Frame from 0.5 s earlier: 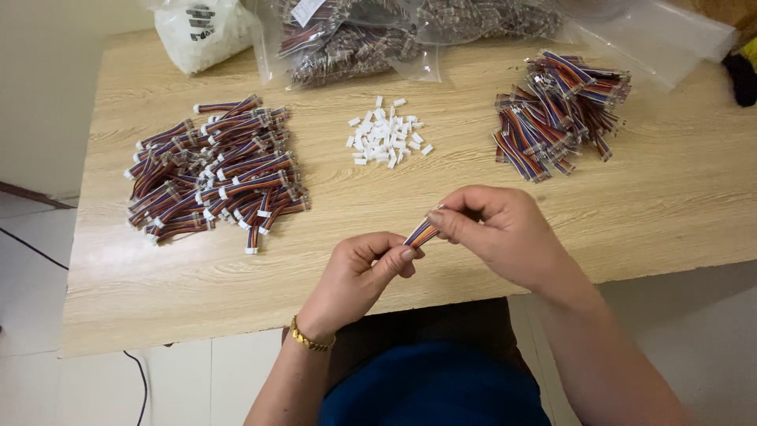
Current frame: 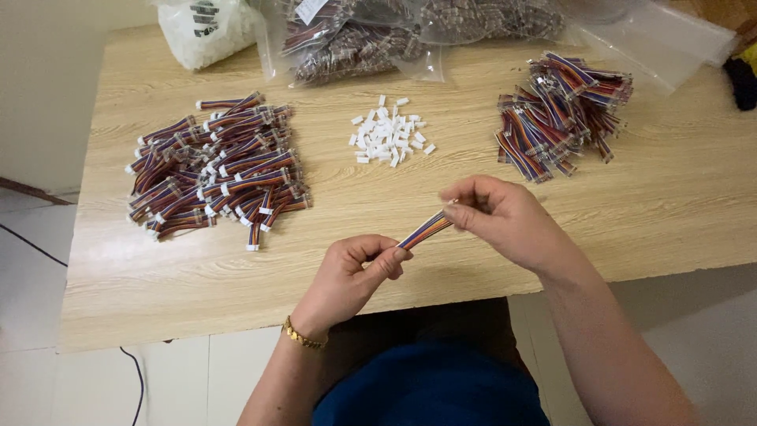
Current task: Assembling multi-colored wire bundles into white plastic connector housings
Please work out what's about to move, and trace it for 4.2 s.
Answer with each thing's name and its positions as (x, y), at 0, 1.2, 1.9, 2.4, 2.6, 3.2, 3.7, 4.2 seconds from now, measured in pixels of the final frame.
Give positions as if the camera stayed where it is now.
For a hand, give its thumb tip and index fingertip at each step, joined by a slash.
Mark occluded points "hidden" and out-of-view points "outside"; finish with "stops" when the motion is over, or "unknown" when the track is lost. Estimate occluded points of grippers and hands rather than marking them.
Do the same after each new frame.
multi-colored ribbon wire bundle: (425, 230) (417, 228) (412, 226) (456, 196) (481, 186) (478, 189) (419, 241) (408, 251)
white plastic connector housing: hidden hidden hidden hidden hidden (417, 164) (382, 228) (387, 237)
left hand: (401, 249)/(406, 260) (387, 228)/(397, 225) (400, 220)/(404, 217) (424, 173)/(417, 162) (436, 156)/(433, 141) (411, 157)/(417, 154) (377, 230)/(383, 214) (378, 237)/(389, 220)
right hand: (448, 211)/(446, 203) (420, 230)/(419, 237) (401, 236)/(399, 239) (451, 193)/(449, 202) (475, 175)/(469, 185) (469, 176)/(467, 188) (415, 242)/(418, 250) (408, 255)/(410, 264)

